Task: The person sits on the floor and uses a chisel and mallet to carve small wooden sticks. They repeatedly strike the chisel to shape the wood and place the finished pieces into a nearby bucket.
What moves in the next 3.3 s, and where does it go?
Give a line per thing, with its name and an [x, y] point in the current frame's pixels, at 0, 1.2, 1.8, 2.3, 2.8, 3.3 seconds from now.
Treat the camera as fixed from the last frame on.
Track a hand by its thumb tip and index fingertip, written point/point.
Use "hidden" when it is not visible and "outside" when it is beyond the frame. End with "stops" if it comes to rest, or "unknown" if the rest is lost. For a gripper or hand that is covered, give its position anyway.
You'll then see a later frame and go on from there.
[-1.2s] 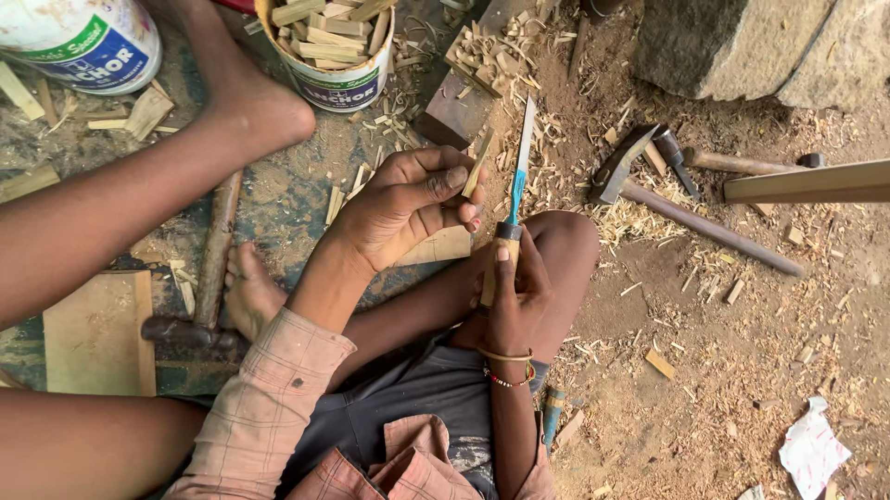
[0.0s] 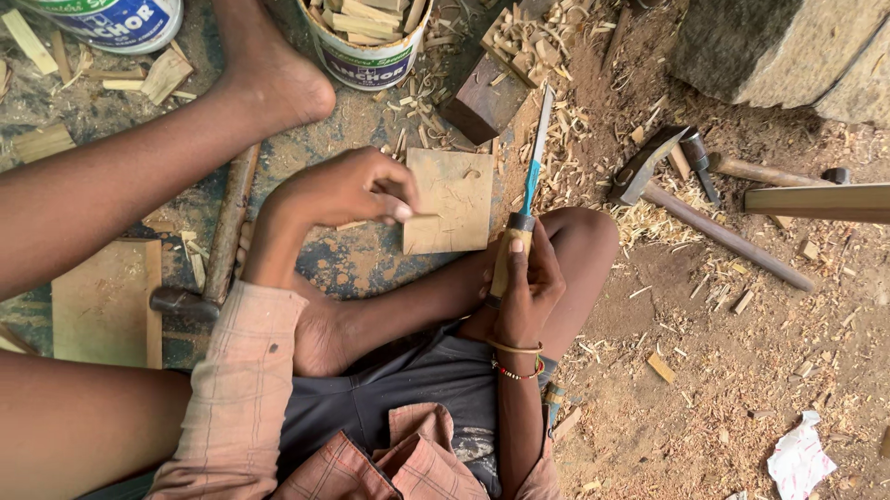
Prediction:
chisel with blue blade and wooden handle: [528, 197] [529, 191] [534, 195] [530, 195] [499, 196] [461, 189]
left hand: [333, 20]/outside [360, 8]/outside outside outside [356, 236]/[356, 193] [311, 156]/[309, 128]
right hand: [516, 244]/[532, 216] [515, 234]/[532, 209] [518, 233]/[536, 211] [505, 235]/[533, 214] [474, 247]/[504, 211] [434, 247]/[454, 204]

